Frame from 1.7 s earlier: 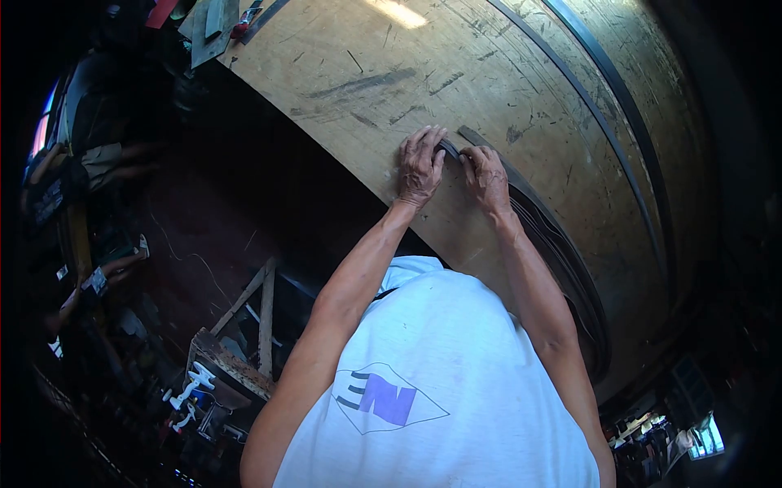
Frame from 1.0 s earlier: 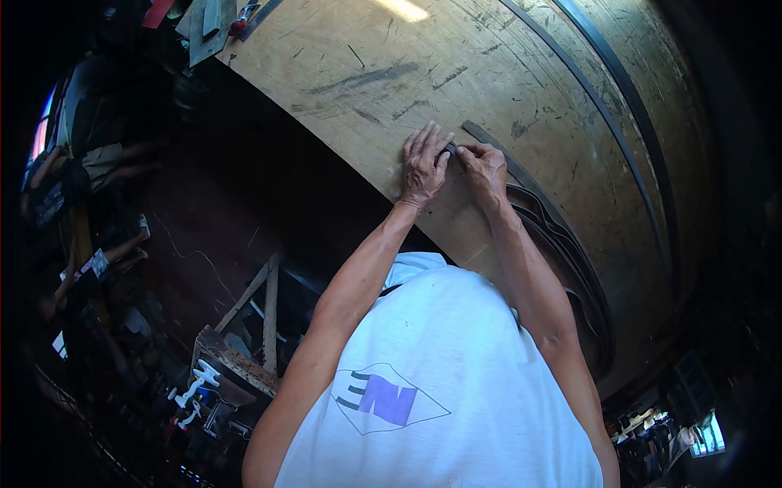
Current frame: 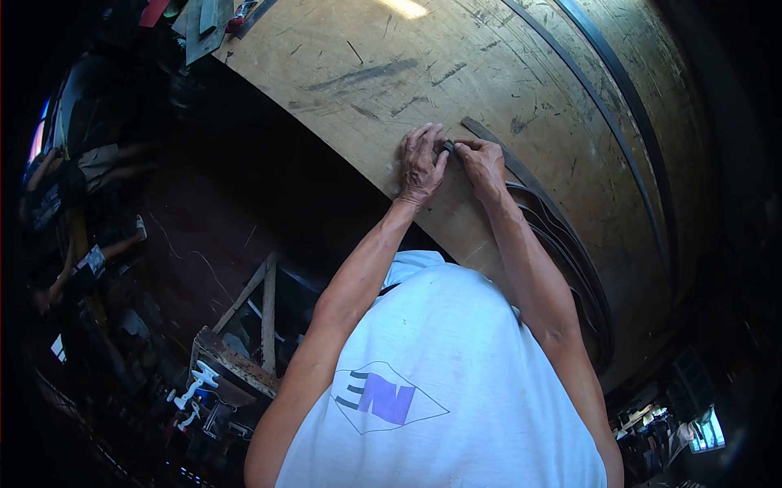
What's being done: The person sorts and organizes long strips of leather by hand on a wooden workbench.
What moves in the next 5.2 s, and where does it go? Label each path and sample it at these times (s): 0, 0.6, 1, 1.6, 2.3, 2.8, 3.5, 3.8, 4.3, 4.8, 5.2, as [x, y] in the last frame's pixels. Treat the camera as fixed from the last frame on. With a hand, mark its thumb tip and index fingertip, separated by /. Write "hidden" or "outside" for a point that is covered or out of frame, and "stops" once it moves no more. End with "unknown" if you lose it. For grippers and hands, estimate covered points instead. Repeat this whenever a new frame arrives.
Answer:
left hand: [444, 153]/[440, 125] [445, 154]/[437, 129] [446, 156]/[444, 134] [445, 155]/[435, 130] [445, 156]/[453, 140] [443, 157]/[450, 144] [444, 155]/[450, 141] [444, 156]/[450, 140] [441, 154]/[442, 132] [441, 154]/[439, 130] [443, 154]/[436, 128]
right hand: [458, 144]/[457, 143] [454, 168]/[460, 144] [459, 172]/[458, 152] [463, 176]/[457, 154] [461, 174]/[458, 152] [508, 165]/[510, 156] [481, 139]/[484, 134] [478, 142]/[483, 130] [465, 152]/[464, 146] [456, 160]/[457, 144] [461, 164]/[458, 137]

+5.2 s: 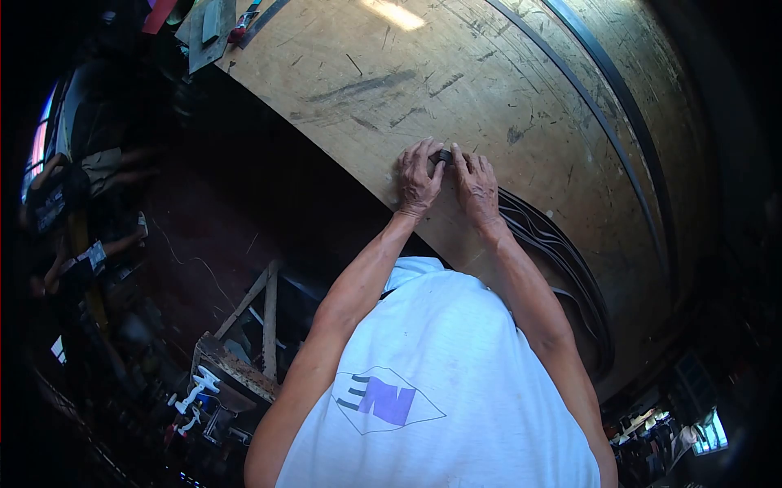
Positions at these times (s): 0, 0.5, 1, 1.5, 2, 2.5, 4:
left hand: [441, 164]/[433, 139] [443, 165]/[432, 141] [441, 162]/[423, 138] [440, 163]/[429, 138] [439, 165]/[430, 139] [443, 164]/[452, 148] [407, 141]/[413, 131]
right hand: [458, 174]/[455, 148] [459, 177]/[450, 155] [455, 171]/[456, 152] [458, 180]/[452, 158] [457, 180]/[452, 159] [458, 173]/[458, 155] [521, 235]/[523, 215]

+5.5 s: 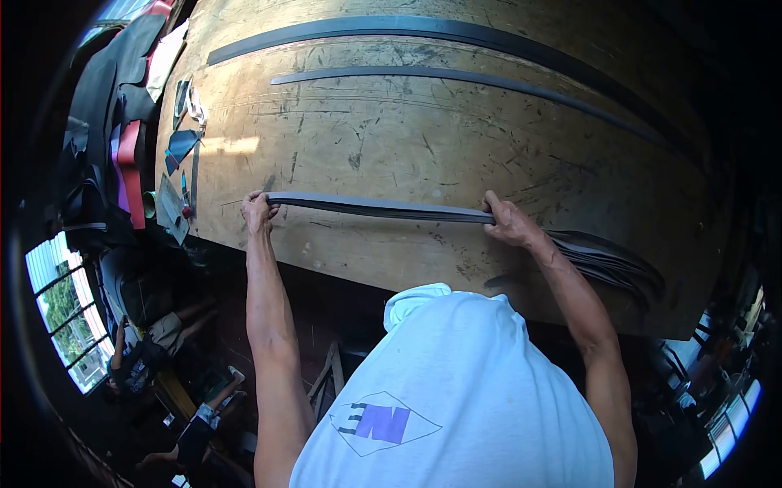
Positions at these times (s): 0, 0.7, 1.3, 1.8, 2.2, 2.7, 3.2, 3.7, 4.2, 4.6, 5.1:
bundle of dark leather strips: [470, 216] [408, 212] [379, 208] [373, 209] [409, 211] [482, 221] [513, 230] [532, 227] [516, 224] [556, 233] [560, 234]
left hand: [263, 193]/[259, 192] [267, 198]/[264, 196] [257, 200]/[254, 199] [257, 200]/[254, 200] [277, 199]/[257, 199] [373, 226]/[369, 205] [372, 233]/[370, 205] [371, 234]/[369, 205] [370, 234]/[367, 205] [542, 248]/[553, 218] [566, 236]/[570, 228]
right hand: [486, 228]/[487, 206] [518, 236]/[517, 223] [499, 229]/[496, 214] [497, 228]/[495, 214] [493, 223]/[493, 215] [518, 240]/[520, 228] [618, 274]/[621, 260] [665, 258]/[660, 257] [679, 265]/[680, 248] [631, 263]/[637, 237] [620, 255]/[625, 241]

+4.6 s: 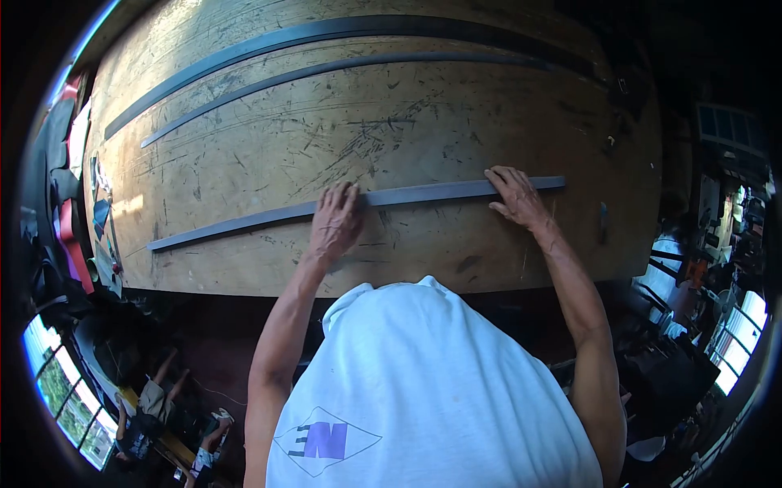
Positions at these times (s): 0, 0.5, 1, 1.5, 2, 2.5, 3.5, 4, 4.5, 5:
bundle of dark leather strips: [367, 199] [375, 198] [335, 205] [333, 205] [315, 208] [253, 219] [187, 252] [189, 261] [187, 264] [184, 265]
left hand: [357, 219]/[354, 185] [390, 199]/[393, 189] [350, 207]/[349, 195] [250, 225]/[248, 212] [243, 227]/[242, 213] [214, 241]/[201, 219] [159, 258]/[148, 255] stops
right hand: [496, 204]/[490, 172] [477, 200]/[475, 181] [553, 192]/[547, 176] [556, 196]/[551, 179] [476, 204]/[466, 180] [261, 232]/[244, 209] [150, 252]/[145, 244] stops

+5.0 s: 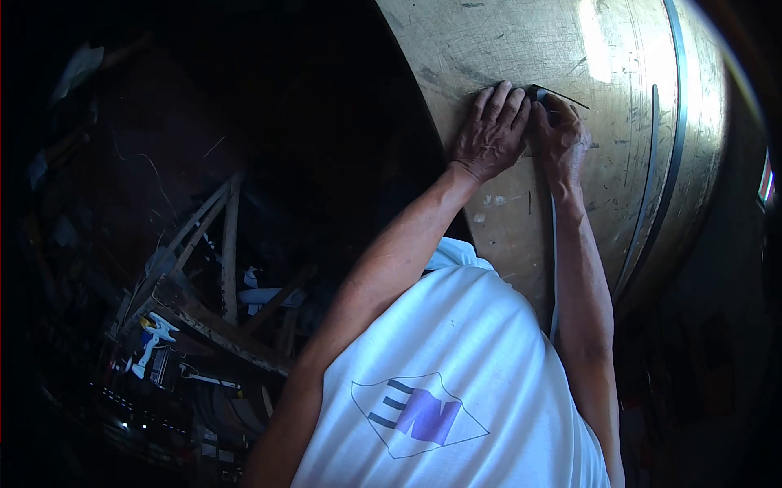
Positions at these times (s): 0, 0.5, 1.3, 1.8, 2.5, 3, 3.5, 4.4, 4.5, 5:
bundle of dark leather strips: [552, 262] [537, 247] [553, 231] [542, 247] [538, 271] [536, 283] [542, 263] stops
single dark leather strip: [646, 195] [646, 195] [646, 195] [646, 195] [646, 195] [646, 195] [596, 205] [596, 231] [598, 232] [601, 250]
left hand: [526, 130]/[527, 101] [522, 129]/[525, 99] [526, 128]/[530, 98] [544, 224]/[569, 223] [532, 233]/[557, 226] [567, 241]/[580, 231] [636, 225]/[642, 223] [647, 275]/[651, 275] [652, 288]/[655, 288] [653, 333]/[657, 333]
right hand: [537, 106]/[546, 96] [533, 103]/[543, 96] [534, 101]/[548, 95] [547, 232]/[567, 223] [548, 340]/[556, 339] [562, 346]/[569, 342] [608, 302]/[612, 302] [581, 315]/[586, 316] [583, 317]/[585, 318] [592, 350]/[593, 355]

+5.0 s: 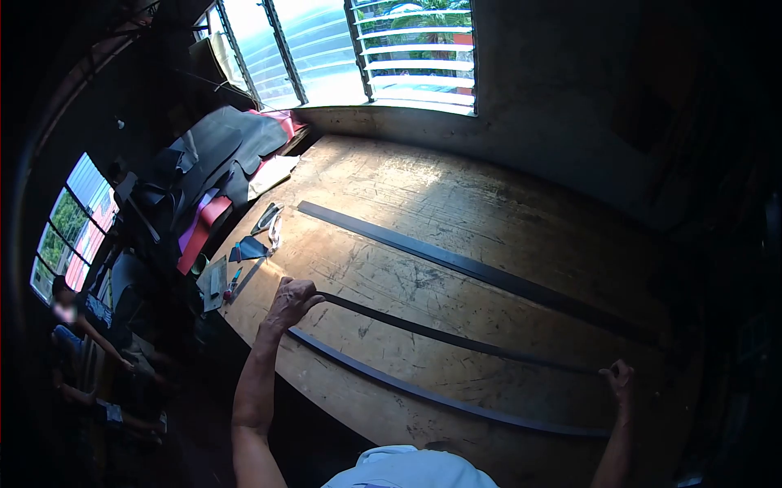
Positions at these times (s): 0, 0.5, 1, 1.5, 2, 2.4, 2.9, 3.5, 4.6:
bundle of dark leather strips: [430, 396] [430, 396] [430, 396] [430, 396] [430, 396] [395, 381] [391, 379] [388, 375] [409, 390]
single dark leather strip: [440, 335] [422, 386] [412, 403] [413, 394] [413, 384] [409, 381] [406, 380] [405, 377] [421, 396]
left hand: [324, 300]/[310, 298] [307, 342]/[302, 339] [301, 353]/[302, 355] [309, 352]/[312, 351] [317, 345]/[318, 339] [312, 337]/[314, 332] [307, 340]/[309, 334] [306, 338]/[307, 337] [297, 338]/[304, 326]
right hand: [599, 374]/[613, 372] [602, 428]/[610, 422] [592, 440]/[597, 436] [598, 439]/[602, 435] [600, 445]/[604, 441] [580, 443]/[584, 439] [581, 439]/[587, 434] [577, 439]/[583, 435] [563, 433]/[571, 428]

